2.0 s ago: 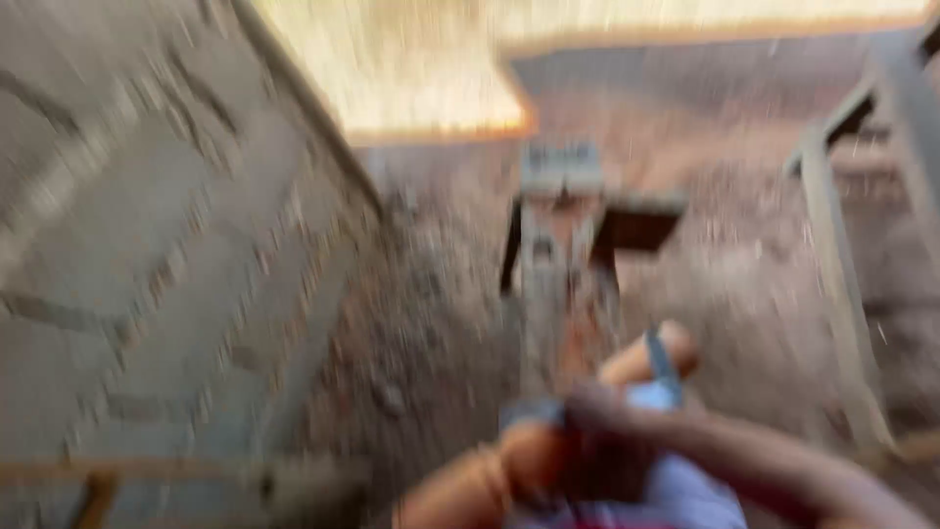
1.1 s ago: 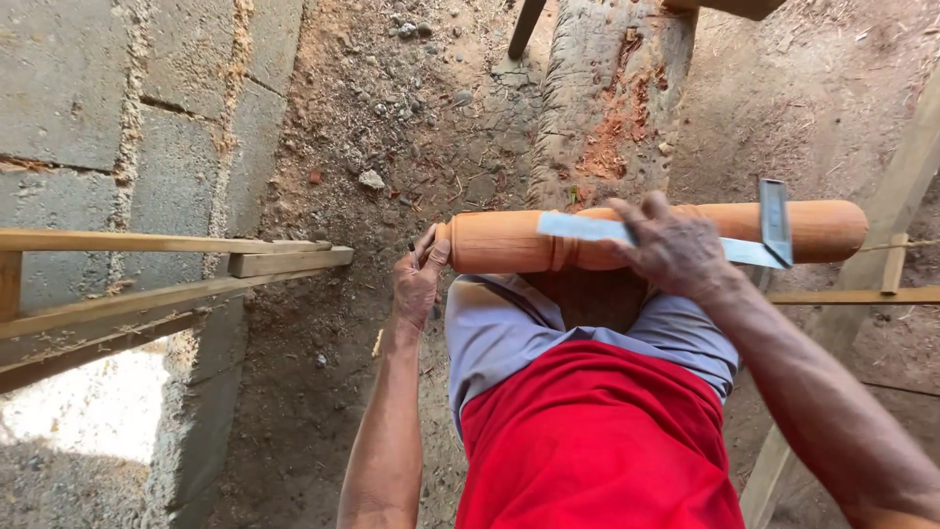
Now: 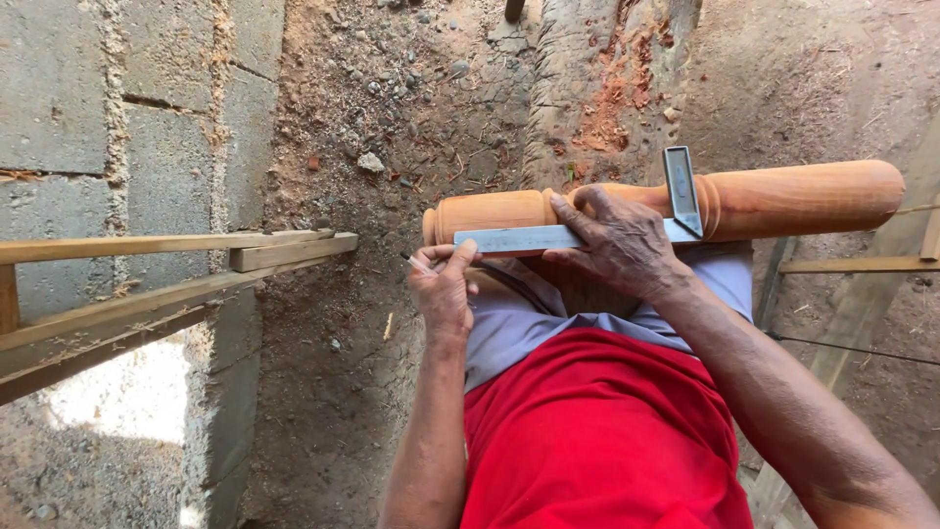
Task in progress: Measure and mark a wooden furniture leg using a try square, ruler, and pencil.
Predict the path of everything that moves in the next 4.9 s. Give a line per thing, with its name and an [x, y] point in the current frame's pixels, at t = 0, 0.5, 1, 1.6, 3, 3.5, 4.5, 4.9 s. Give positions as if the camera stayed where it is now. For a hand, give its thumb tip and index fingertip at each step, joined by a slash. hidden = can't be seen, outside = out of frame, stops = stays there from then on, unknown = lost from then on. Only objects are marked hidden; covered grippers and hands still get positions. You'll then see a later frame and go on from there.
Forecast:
white pencil: [423, 269] [428, 256] [425, 258] [427, 257] [428, 261] [430, 265] [405, 299] [430, 287]
left hand: [471, 240]/[456, 244] [471, 239]/[451, 240] [469, 238]/[451, 235] [473, 235]/[452, 230] [475, 237]/[455, 232] [476, 238]/[457, 233] [370, 287]/[406, 269] [440, 270]/[443, 256]
right hand: [552, 256]/[553, 194] [558, 253]/[557, 197] [559, 240]/[568, 193] [562, 235]/[566, 190] [565, 236]/[570, 192] stops

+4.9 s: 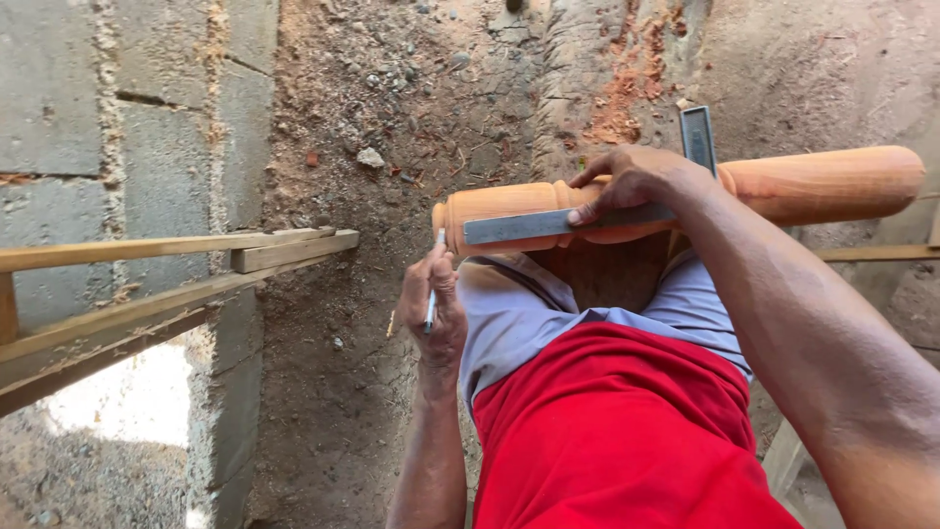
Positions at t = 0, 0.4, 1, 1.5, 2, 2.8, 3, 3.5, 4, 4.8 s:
white pencil: [435, 282] [442, 263] [450, 256] [453, 259] [454, 258] [454, 258] [454, 259] [454, 258] [455, 258] [434, 287]
left hand: [445, 265]/[447, 251] [472, 250]/[455, 240] [485, 251]/[466, 231] [485, 251]/[471, 237] [486, 252]/[471, 239] [487, 251]/[471, 238] [486, 251]/[470, 238] [487, 251]/[470, 236] [488, 251]/[471, 237] [441, 265]/[441, 254]

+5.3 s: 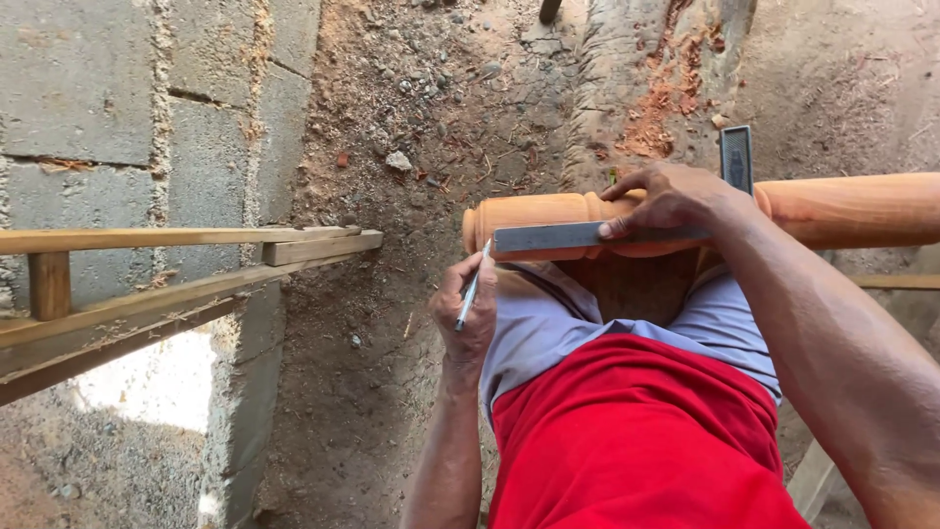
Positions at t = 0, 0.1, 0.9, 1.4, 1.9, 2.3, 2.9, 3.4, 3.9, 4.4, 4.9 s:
turned wooden furniture leg: [708, 219] [710, 219] [713, 220] [712, 219] [717, 222] [706, 211] [692, 211] [692, 201] [686, 189] [678, 195] [674, 191]
metal try square: [623, 234] [623, 231] [626, 232] [626, 232] [628, 231] [618, 218] [612, 181] [544, 141] [536, 143] [520, 150] [517, 153]
white pencil: [474, 284] [475, 282] [481, 281] [483, 283] [444, 297] [469, 278] [476, 227] [492, 230] [514, 245] [508, 256] [508, 257]
left hand: [485, 263]/[481, 257] [486, 260]/[482, 256] [493, 256]/[487, 252] [492, 257]/[489, 257] [445, 269]/[456, 269] [479, 262]/[472, 256] [528, 257]/[476, 200] [532, 254]/[480, 208] [539, 246]/[538, 246] [531, 244]/[538, 242] [530, 247]/[533, 239]
right hand: [603, 240]/[606, 195] [604, 240]/[607, 196] [608, 243]/[610, 199] [607, 241]/[610, 196] [615, 229]/[612, 197] [613, 204]/[615, 181] [614, 167]/[612, 156] [544, 156]/[553, 161] [537, 162]/[550, 156] [523, 237]/[515, 181] [523, 240]/[513, 182]

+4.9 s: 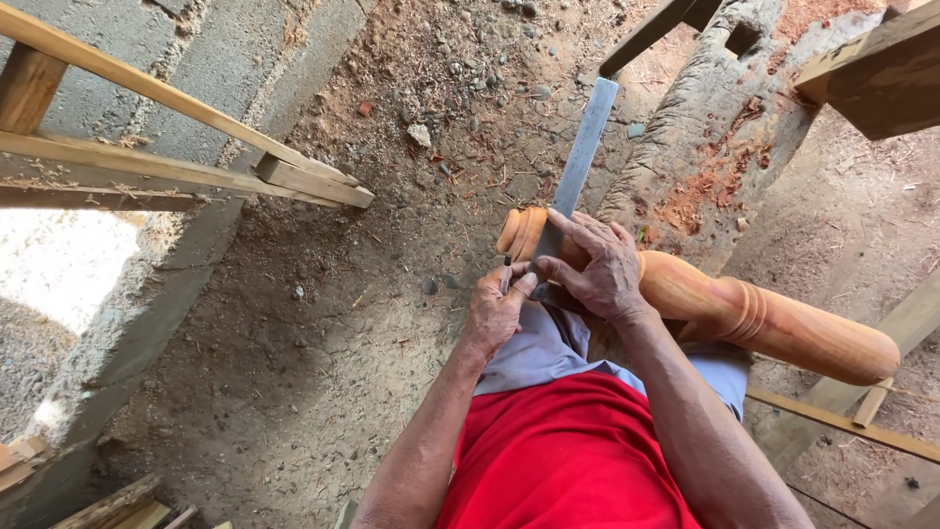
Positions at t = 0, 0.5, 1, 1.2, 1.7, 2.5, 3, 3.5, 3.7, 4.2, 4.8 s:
metal try square: [570, 188] [567, 187] [566, 187] [567, 187] [567, 186] [563, 190] [562, 189] [564, 188] [565, 189] [599, 190] [717, 241]
white pencil: [507, 275] [506, 275] [505, 276] [505, 275] [481, 266] [505, 271] [506, 271] [504, 276] [503, 276] [476, 229] [499, 219]
left hand: [534, 276]/[536, 270] [532, 276]/[536, 269] [532, 276]/[537, 269] [532, 275]/[537, 269] [486, 257]/[500, 265] [527, 252]/[524, 246] [529, 252]/[526, 246] [528, 256]/[525, 250] [528, 256]/[524, 254] [484, 228]/[485, 243] [509, 222]/[498, 249]
right hand: [538, 267]/[554, 211] [537, 267]/[553, 212] [537, 267]/[553, 211] [538, 267]/[553, 211] [539, 265]/[554, 211] [539, 270]/[551, 216] [538, 271]/[549, 217] [539, 270]/[551, 216] [539, 271]/[551, 216] [570, 244]/[569, 221] [695, 262]/[733, 246]

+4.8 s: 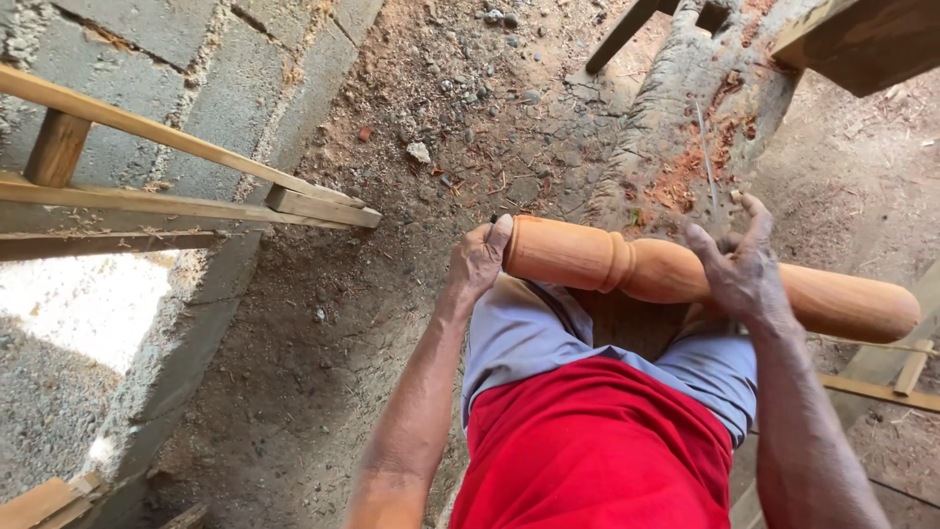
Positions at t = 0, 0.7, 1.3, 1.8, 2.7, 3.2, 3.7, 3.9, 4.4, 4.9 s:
turned wooden furniture leg: [699, 275] [691, 308] [696, 298] [701, 293] stops
metal try square: [715, 206] [720, 318] [715, 303] [715, 295] [648, 297] [627, 291] stops
white pencil: [495, 220] [461, 266] [439, 259] [446, 231] hidden hidden hidden [502, 277] stops
left hand: [504, 222]/[501, 249] [483, 259]/[484, 235] [476, 269]/[475, 229] [472, 258]/[473, 215] [513, 276]/[487, 233] [516, 289]/[510, 242] [509, 278]/[512, 243] stops
right hand: [695, 230]/[734, 208] [698, 342]/[738, 286] [700, 337]/[731, 274] [685, 324]/[730, 272] [638, 283]/[649, 295] [604, 278]/[647, 275] [614, 278]/[643, 262] [613, 283]/[634, 256] stops

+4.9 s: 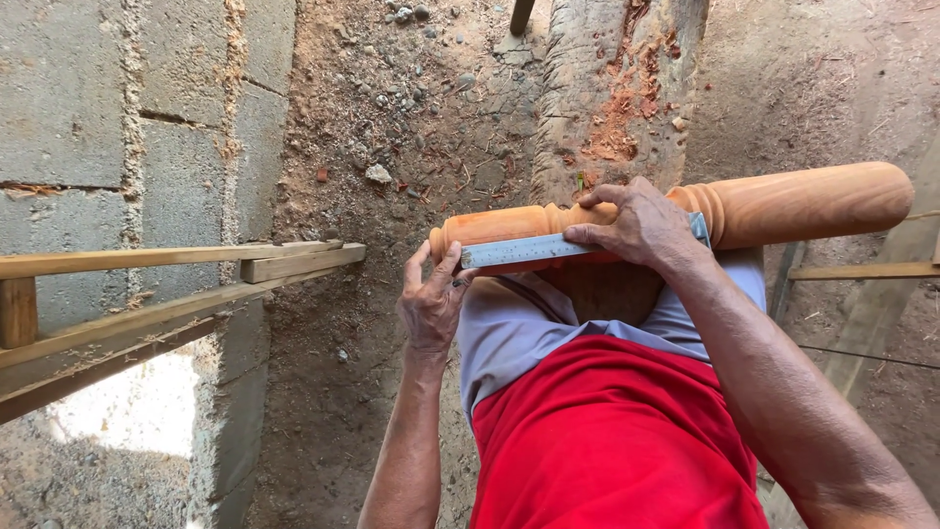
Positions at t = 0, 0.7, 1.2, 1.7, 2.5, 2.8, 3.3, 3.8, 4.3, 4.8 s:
white pencil: [463, 276] [458, 276] [459, 276] [459, 274] [410, 314] [437, 299] [451, 297] stops
left hand: [477, 273]/[458, 244] [474, 271]/[456, 242] [475, 270]/[457, 242] [476, 270]/[458, 242] [387, 302]/[415, 283] [437, 285]/[442, 273] [459, 274]/[452, 270] stops

